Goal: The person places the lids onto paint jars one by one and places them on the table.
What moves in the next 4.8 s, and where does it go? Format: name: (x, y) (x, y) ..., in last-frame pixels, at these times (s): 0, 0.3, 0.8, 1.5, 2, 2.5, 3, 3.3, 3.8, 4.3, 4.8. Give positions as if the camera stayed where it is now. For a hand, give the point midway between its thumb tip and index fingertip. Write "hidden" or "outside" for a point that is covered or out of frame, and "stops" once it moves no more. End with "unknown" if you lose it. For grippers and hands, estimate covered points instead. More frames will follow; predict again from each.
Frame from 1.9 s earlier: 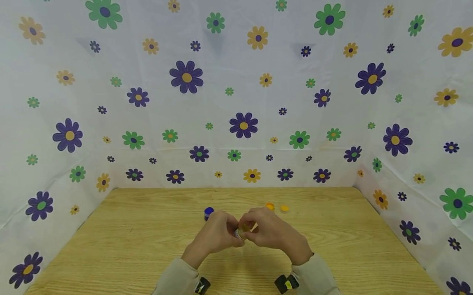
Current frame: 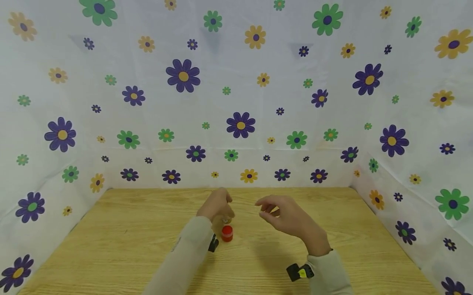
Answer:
orange paint jar: (266, 208) (266, 208) (267, 208) (266, 209) (265, 210) (251, 220) (245, 223) (242, 223) (239, 225) (241, 227) (241, 230)
orange jar lid: hidden hidden hidden hidden hidden hidden (277, 210) (265, 214) (254, 217) (251, 219) (247, 225)
left hand: (226, 205) (249, 199) (256, 204) (257, 207) (260, 209) (247, 220) (241, 222) (239, 222) (235, 224) (237, 225) (238, 228)
right hand: (249, 207) (257, 203) (260, 202) (263, 201) (268, 199) (266, 203) (265, 209) (251, 213) (242, 217) (239, 218) (235, 223)

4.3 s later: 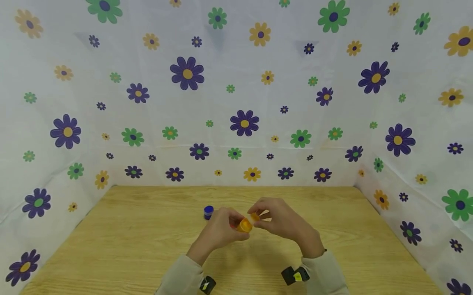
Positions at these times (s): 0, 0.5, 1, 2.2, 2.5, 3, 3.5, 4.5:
orange jar lid: (254, 217) (251, 223) (251, 225) (250, 229) stops
left hand: (240, 224) (242, 226) (243, 228) (244, 231) stops
right hand: (242, 216) (238, 221) (239, 223) (239, 219) (239, 222) (239, 225) (238, 220) (240, 226)

